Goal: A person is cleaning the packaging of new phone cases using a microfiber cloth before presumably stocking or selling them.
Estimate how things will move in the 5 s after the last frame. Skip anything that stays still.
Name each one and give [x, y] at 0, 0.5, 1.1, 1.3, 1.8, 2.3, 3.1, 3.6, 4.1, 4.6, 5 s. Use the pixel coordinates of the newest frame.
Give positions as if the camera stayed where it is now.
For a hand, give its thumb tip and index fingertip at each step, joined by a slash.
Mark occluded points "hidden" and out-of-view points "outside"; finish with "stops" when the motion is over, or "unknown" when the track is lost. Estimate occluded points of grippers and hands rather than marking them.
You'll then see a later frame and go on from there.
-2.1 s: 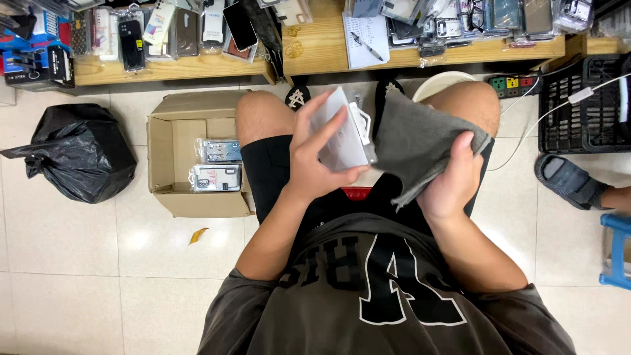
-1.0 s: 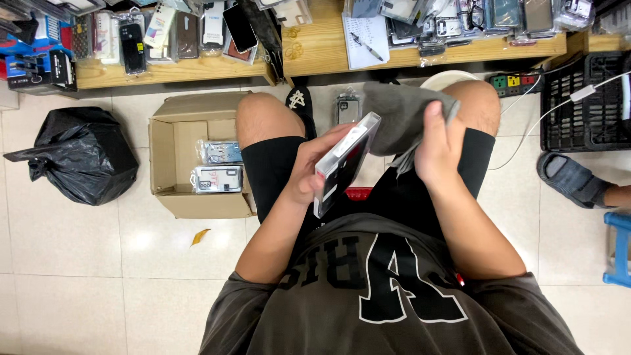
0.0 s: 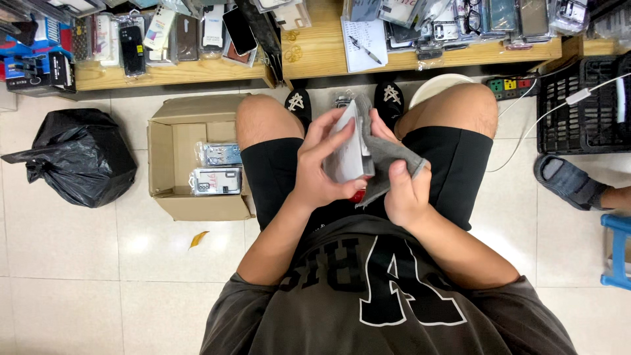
boxed black phone case: [347, 150] [343, 148] [362, 195] [356, 177] [344, 142] [340, 143] [339, 146] [340, 149] [350, 165] [314, 117] [341, 131]
gray microfiber cloth: [386, 163] [391, 138] [386, 143] [432, 110] [388, 176] [388, 161] [384, 154] [396, 153] [344, 146] [341, 186] [405, 122]
left hand: [369, 184]/[351, 120] [382, 168]/[352, 119] [328, 189]/[379, 165] [339, 199]/[364, 121] [372, 174]/[333, 103] [364, 161]/[337, 107] [366, 165]/[341, 110] [354, 167]/[322, 100] [306, 131]/[342, 123] [265, 89]/[308, 62] [307, 91]/[339, 79]
right hand: [398, 160]/[369, 130] [377, 136]/[382, 112] [381, 141]/[380, 121] [460, 102]/[449, 94] [394, 168]/[366, 134] [392, 157]/[368, 124] [384, 154]/[363, 126] [438, 153]/[404, 136] [330, 201]/[314, 161] [339, 224]/[321, 198] [427, 131]/[415, 91]

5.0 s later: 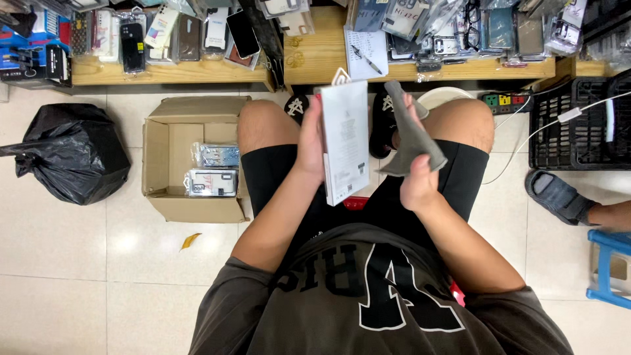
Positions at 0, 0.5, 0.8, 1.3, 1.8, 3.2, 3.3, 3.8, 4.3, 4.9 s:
boxed black phone case: [345, 142] [354, 82] [345, 47] [309, 40] [353, 77] [355, 76] [357, 76] [335, 47] [310, 24] [340, 66]
gray microfiber cloth: [409, 136] [360, 28] [345, 76] [359, 94] [360, 18] [358, 31] [360, 26] [362, 47] [370, 71] [378, 43]
left hand: [313, 101]/[345, 91] [336, 21]/[368, 9] [311, 4]/[356, 4] outside [334, 24]/[361, 14] [344, 31]/[351, 13] [347, 40]/[356, 20] [304, 31]/[332, 1] outside [316, 15]/[330, 17]
right hand: [430, 146]/[420, 107] [346, 74]/[349, 18] [326, 106]/[319, 69] [367, 82]/[358, 69] [354, 50]/[351, 6] [368, 56]/[360, 11] [361, 52]/[359, 7] [355, 63]/[363, 28] [365, 54]/[361, 57] [399, 64]/[364, 34]

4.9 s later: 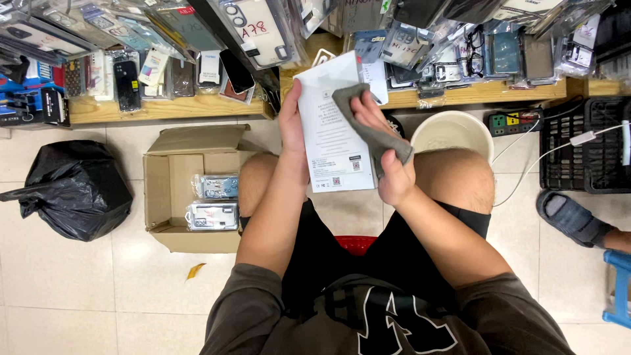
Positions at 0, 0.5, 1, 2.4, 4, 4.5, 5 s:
boxed black phone case: [333, 126] [324, 127] [338, 131] [354, 135] [322, 83] [335, 108] [343, 123]
gray microfiber cloth: [370, 126] [360, 147] [372, 126] [366, 101] [376, 127] [392, 157] [397, 171]
left hand: [305, 78]/[321, 77] [290, 85]/[312, 80] [313, 87]/[334, 84] [369, 123]/[348, 79] [285, 85]/[255, 69] unknown
right hand: [393, 153]/[355, 112] [388, 185]/[346, 146] [386, 167]/[364, 114] [363, 132]/[358, 92] [374, 123]/[375, 107] [393, 134]/[401, 116] [396, 154]/[400, 135]

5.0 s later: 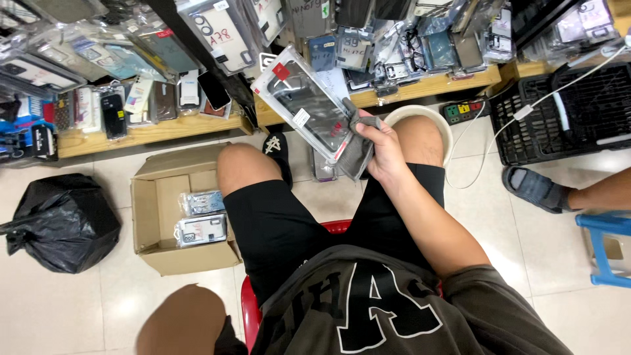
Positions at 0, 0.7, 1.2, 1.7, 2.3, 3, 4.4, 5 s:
boxed black phone case: [306, 106] [314, 144] [312, 146] [308, 144] [326, 180] [295, 150] [286, 160] [326, 198]
gray microfiber cloth: [358, 143] [361, 179] [358, 177] [358, 185] [340, 148] [319, 207] [330, 216] [324, 151]
left hand: outside/[84, 354] [253, 328]/[244, 314] unknown
right hand: [354, 126]/[356, 112] [357, 160]/[357, 144] [354, 161]/[353, 146] [352, 163]/[350, 147] [347, 183]/[336, 140] [325, 244]/[304, 212] [333, 224]/[315, 201] [318, 185]/[309, 145]

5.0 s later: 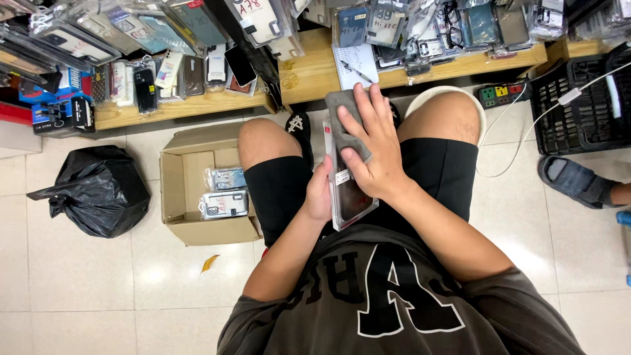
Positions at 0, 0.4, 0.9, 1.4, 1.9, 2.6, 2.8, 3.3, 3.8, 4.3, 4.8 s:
boxed black phone case: [349, 173] [337, 144] [326, 142] [341, 147] [299, 130] [348, 152] [350, 156] [310, 121] [305, 119] [356, 176] [337, 142]
gray microfiber cloth: [350, 120] [342, 171] [373, 171] [346, 154] [343, 192] [400, 140] [393, 129] [378, 177] [380, 178] [351, 127] [341, 171]
left hand: [320, 150]/[356, 142] [305, 129]/[350, 118] [322, 124]/[321, 102] [330, 130]/[328, 105] [276, 105]/[293, 98] [306, 126]/[335, 117] [317, 131]/[340, 122] [272, 108]/[297, 93] [265, 118]/[304, 86] [320, 142]/[355, 127] [296, 124]/[352, 119]
right hand: [342, 156]/[335, 113] [331, 202]/[320, 168] [381, 167]/[360, 140] [346, 180]/[334, 146] [344, 215]/[328, 194] [418, 121]/[389, 111] [398, 126]/[383, 98] [385, 169]/[365, 145] [401, 159]/[372, 143] [341, 178]/[333, 124] [326, 208]/[313, 175]

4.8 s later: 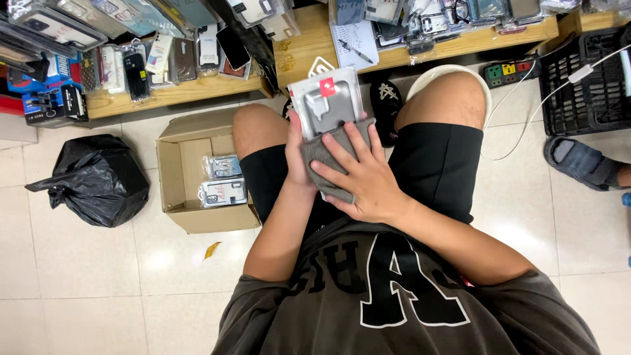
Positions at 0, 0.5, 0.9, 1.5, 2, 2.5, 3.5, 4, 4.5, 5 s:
boxed black phone case: [333, 128] [279, 112] [297, 125] [278, 119] [294, 133] [304, 120] [323, 125] [291, 114] [341, 162] [341, 152]
gray microfiber cloth: [337, 160] [369, 163] [345, 151] [340, 181] [375, 158] [331, 170] [327, 157] [347, 179] [330, 129] [359, 108]
left hand: [290, 110]/[349, 103] [228, 106]/[270, 75] [256, 112]/[296, 86] [230, 133]/[260, 91] [239, 151]/[269, 93] [277, 105]/[273, 87] [288, 108]/[322, 87] [250, 102]/[275, 68] [317, 145]/[321, 110] [324, 161]/[328, 111]
right hand: [322, 199]/[308, 164] [383, 165]/[373, 143] [335, 190]/[328, 150] [363, 170]/[338, 157] [380, 130]/[363, 114] [332, 187]/[328, 161] [314, 199]/[301, 161] [352, 190]/[338, 163] [340, 160]/[324, 110] [355, 120]/[361, 83]

